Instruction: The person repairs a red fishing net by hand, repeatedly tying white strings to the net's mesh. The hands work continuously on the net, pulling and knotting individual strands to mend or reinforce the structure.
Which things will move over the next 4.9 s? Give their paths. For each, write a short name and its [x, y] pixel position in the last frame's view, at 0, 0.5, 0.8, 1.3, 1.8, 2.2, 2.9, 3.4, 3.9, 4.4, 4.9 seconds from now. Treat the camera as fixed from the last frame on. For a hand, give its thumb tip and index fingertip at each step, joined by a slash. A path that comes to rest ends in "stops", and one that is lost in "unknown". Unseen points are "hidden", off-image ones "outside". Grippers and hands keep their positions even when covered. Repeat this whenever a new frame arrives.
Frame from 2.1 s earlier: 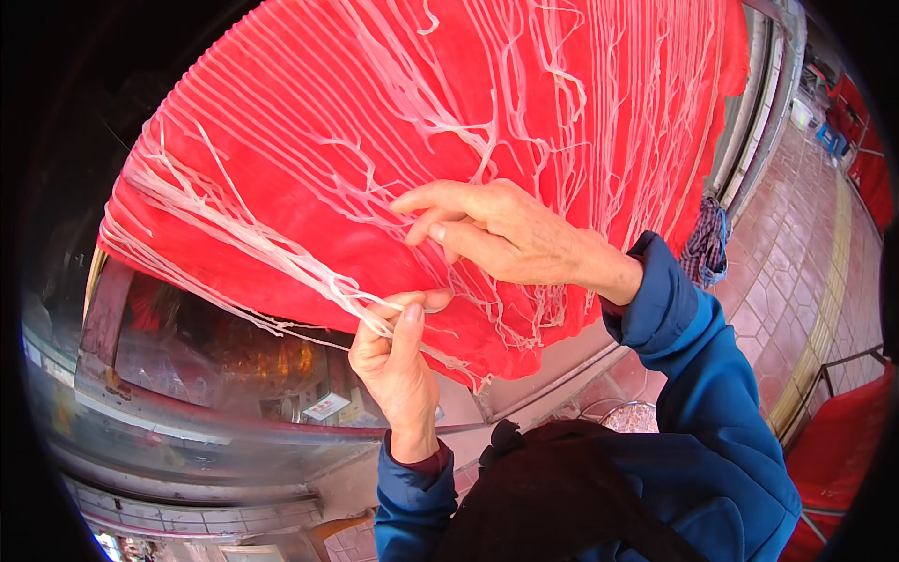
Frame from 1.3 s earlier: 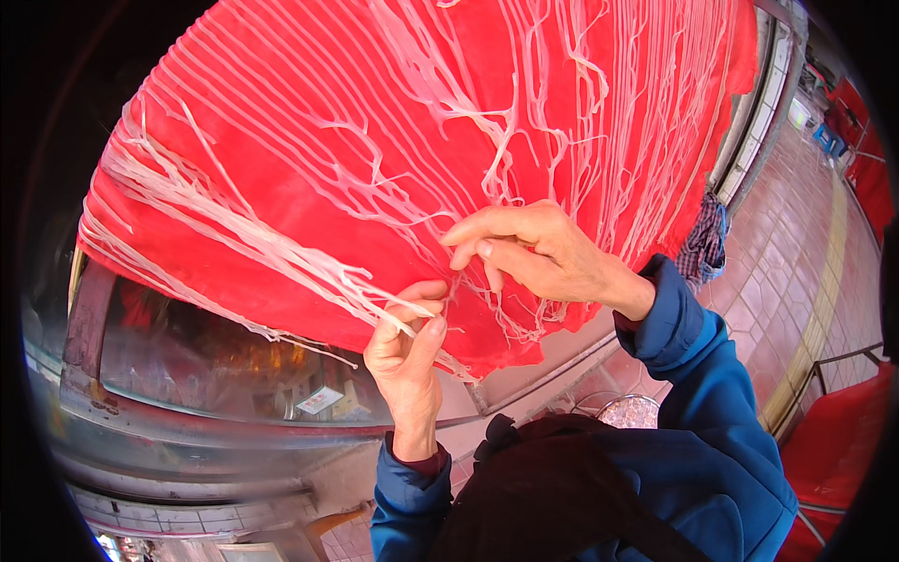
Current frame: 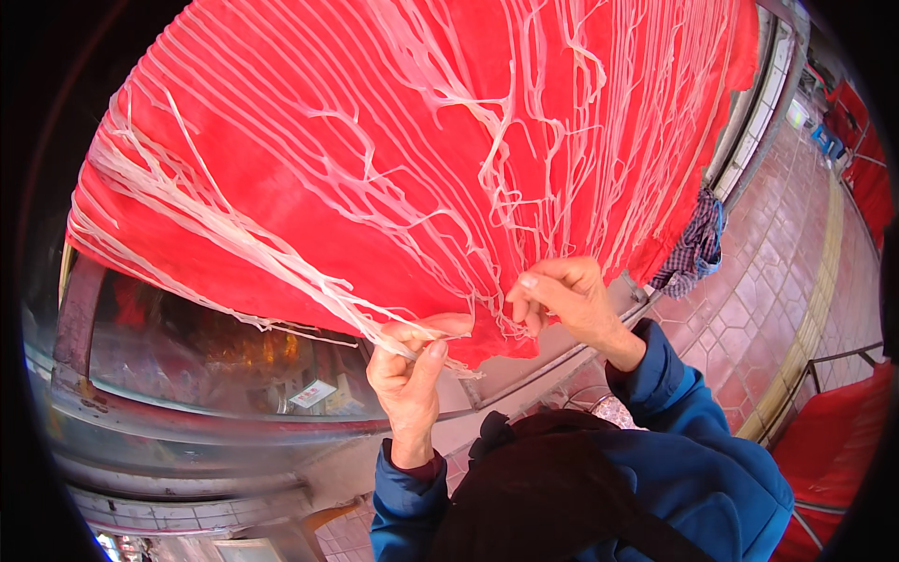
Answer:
bunch of white strings: [253, 246] [261, 251] [262, 245] [263, 232] [271, 228] [266, 239] [272, 260] [268, 259] [276, 256] [278, 242] [276, 244]
left hand: [441, 343]/[432, 331] [445, 358]/[451, 324] [393, 339]/[428, 298] [476, 334]/[468, 325] [457, 317]/[453, 319] [438, 307]/[439, 310] [404, 380]/[379, 354] [467, 339]/[465, 332] [457, 336]/[457, 333] [453, 333]/[452, 327] [450, 338]/[453, 337]
right hand: [516, 286]/[503, 300] [475, 307]/[470, 322] [490, 310]/[481, 323] [490, 320]/[481, 335] [496, 325]/[486, 341] [477, 364]/[471, 380] [477, 360]/[464, 382] [478, 367]/[466, 390] [500, 310]/[476, 331] [505, 303]/[482, 309] [507, 335]/[491, 313]

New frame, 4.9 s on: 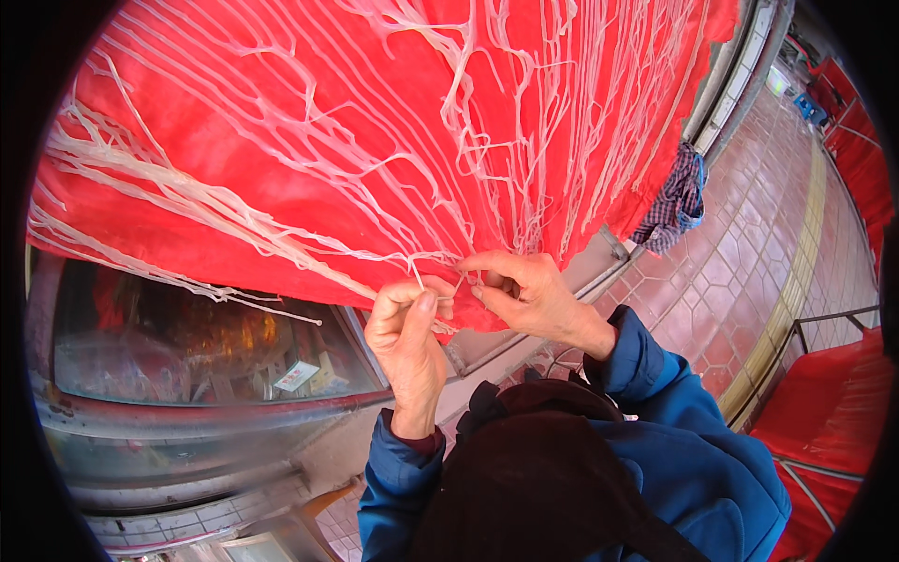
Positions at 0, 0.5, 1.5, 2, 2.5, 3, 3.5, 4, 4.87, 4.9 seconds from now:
bunch of white strings: [232, 214] [227, 216] [235, 205] [231, 204] [233, 205] [233, 200] [237, 198] [228, 187] [271, 167] [271, 166]
left hand: [422, 296]/[426, 296] [412, 299]/[415, 298] [455, 294]/[448, 277] [421, 275]/[416, 268] [448, 292]/[439, 283] [431, 288]/[432, 281] [423, 289]/[424, 280] [445, 301]/[444, 290] [457, 290]/[452, 287] [455, 286]/[449, 285]
right hand: [485, 291]/[465, 268] [493, 298]/[480, 283] [480, 266]/[476, 267] [500, 252]/[496, 256] [503, 255]/[499, 259] [510, 267]/[503, 264] [478, 290]/[479, 290] [495, 277]/[490, 266] [444, 252]/[441, 244] [446, 253]/[445, 245]

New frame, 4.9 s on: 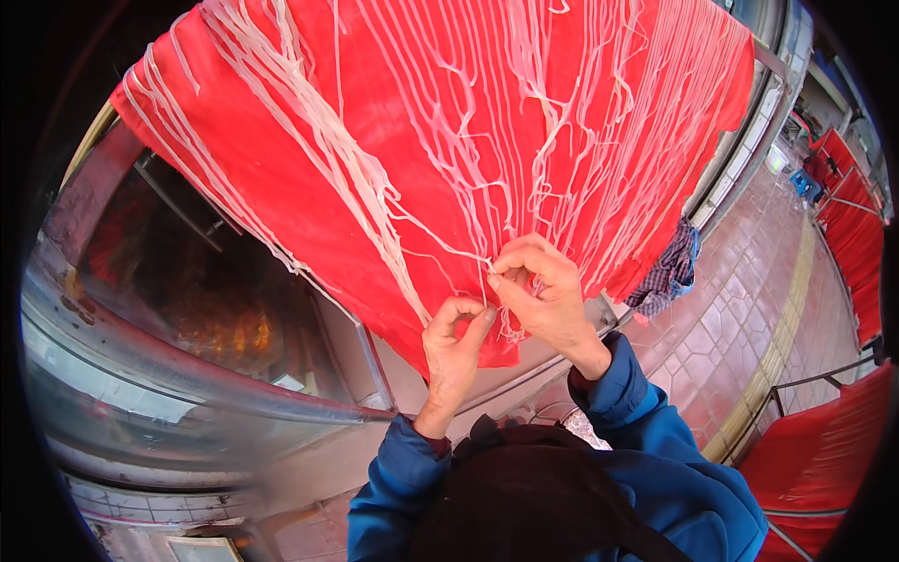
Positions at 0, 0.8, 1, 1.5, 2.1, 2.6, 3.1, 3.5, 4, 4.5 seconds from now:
bunch of white strings: [351, 169] [363, 164] [366, 160] [371, 158] [337, 181] [381, 250] [350, 244] [353, 178] [377, 169] [353, 218]
left hand: [490, 314]/[485, 312] [401, 292]/[385, 278] [402, 272]/[375, 246] [413, 281]/[402, 281] [466, 311]/[467, 296] [427, 308]/[426, 285] [415, 301]/[409, 278] [425, 300]/[423, 286] [439, 301]/[430, 271] [457, 308]/[431, 301]
right hand: [497, 280]/[499, 273] [490, 319]/[490, 314] [510, 322]/[505, 317] [520, 320]/[517, 306] [497, 340]/[489, 323] [674, 306]/[669, 298] [652, 372]/[646, 371] [655, 399]/[650, 398] [549, 377]/[541, 373] [578, 339]/[577, 340]

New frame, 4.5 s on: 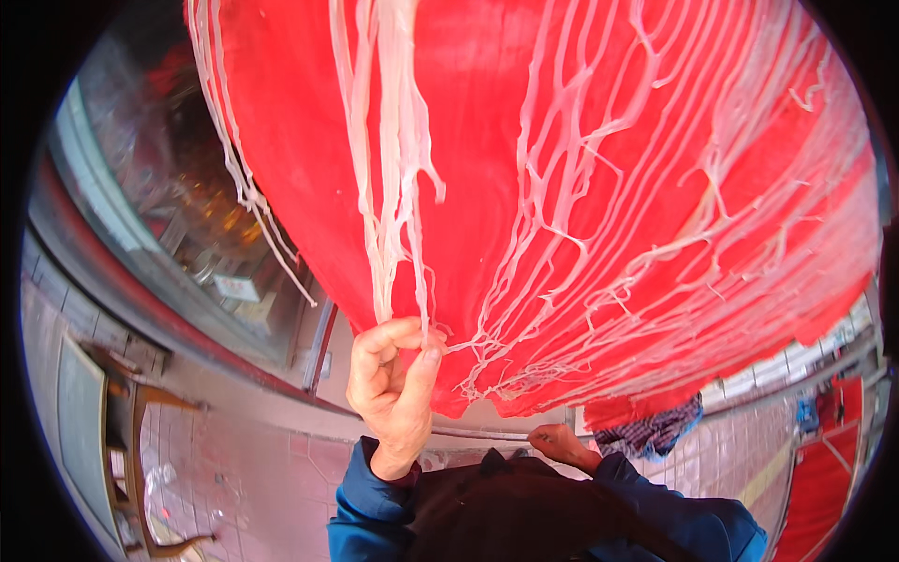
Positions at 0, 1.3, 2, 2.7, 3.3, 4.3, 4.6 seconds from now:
bunch of white strings: [393, 176] [387, 286] [419, 362] [413, 347] [405, 308] [432, 314] [433, 301]
left hand: [436, 354]/[414, 327] [430, 354]/[396, 323] [433, 419]/[412, 391] [428, 431]/[404, 399] [426, 388]/[407, 356] [491, 375]/[503, 388] [473, 382]/[479, 393]
right hand: [531, 440]/[530, 440] [513, 452]/[524, 430] [545, 398]/[534, 386] [527, 374]/[522, 368] [523, 348]/[516, 350] [542, 377]/[533, 379] [546, 364]/[538, 366]

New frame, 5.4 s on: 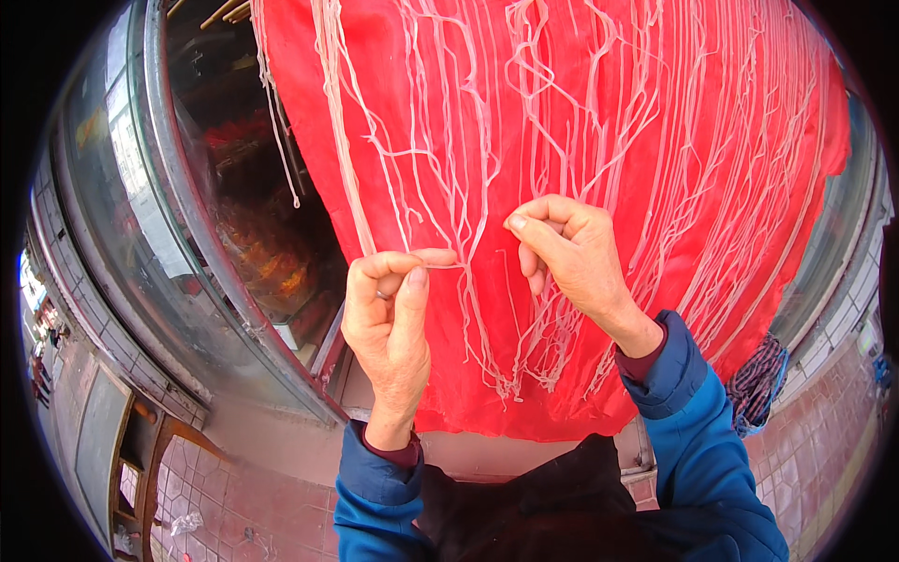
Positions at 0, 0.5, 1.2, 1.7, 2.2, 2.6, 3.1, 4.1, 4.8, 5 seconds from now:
bunch of white strings: [358, 148] [359, 160] [360, 176] [352, 183] [345, 194] [359, 226] [373, 233] [360, 173] [362, 168] [361, 159]
left hand: [417, 269]/[412, 264] [408, 276]/[406, 268] [360, 300]/[364, 294] [297, 330]/[298, 319] [312, 347]/[298, 310] [378, 361]/[359, 312] [431, 357]/[416, 351] [350, 366]/[347, 356] [388, 333]/[384, 320] [354, 333]/[338, 310]
right hand: [514, 219]/[508, 236] [479, 256]/[471, 269] [518, 247]/[508, 262] [508, 240]/[502, 249] [469, 335]/[466, 336] [460, 334]/[458, 343] [489, 325]/[486, 336] [503, 249]/[504, 228] [449, 168]/[451, 163] [461, 167]/[461, 167]

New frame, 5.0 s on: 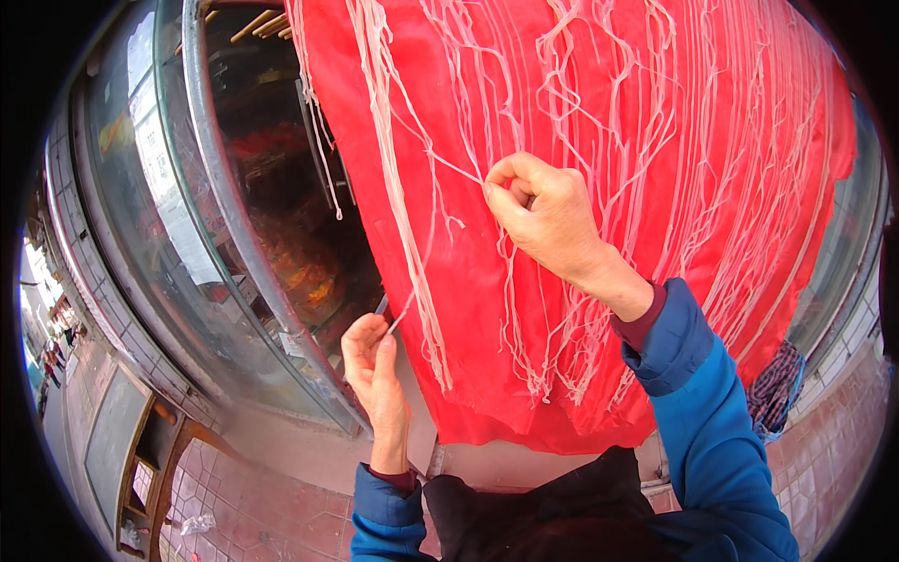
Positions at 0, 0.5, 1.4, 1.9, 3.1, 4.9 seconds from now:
bunch of white strings: [400, 176] [399, 136] [393, 111] [393, 112] [396, 126] [401, 137]
left hand: [389, 341]/[374, 319] [444, 218]/[447, 206] [448, 145]/[435, 145] [426, 166]/[425, 162] [428, 196]/[413, 175] [482, 213]/[455, 195]
right hand: [496, 184]/[496, 184] [492, 193]/[498, 195] [515, 160]/[487, 129] [523, 175]/[492, 143] [510, 189]/[509, 182] [519, 183]/[514, 197]

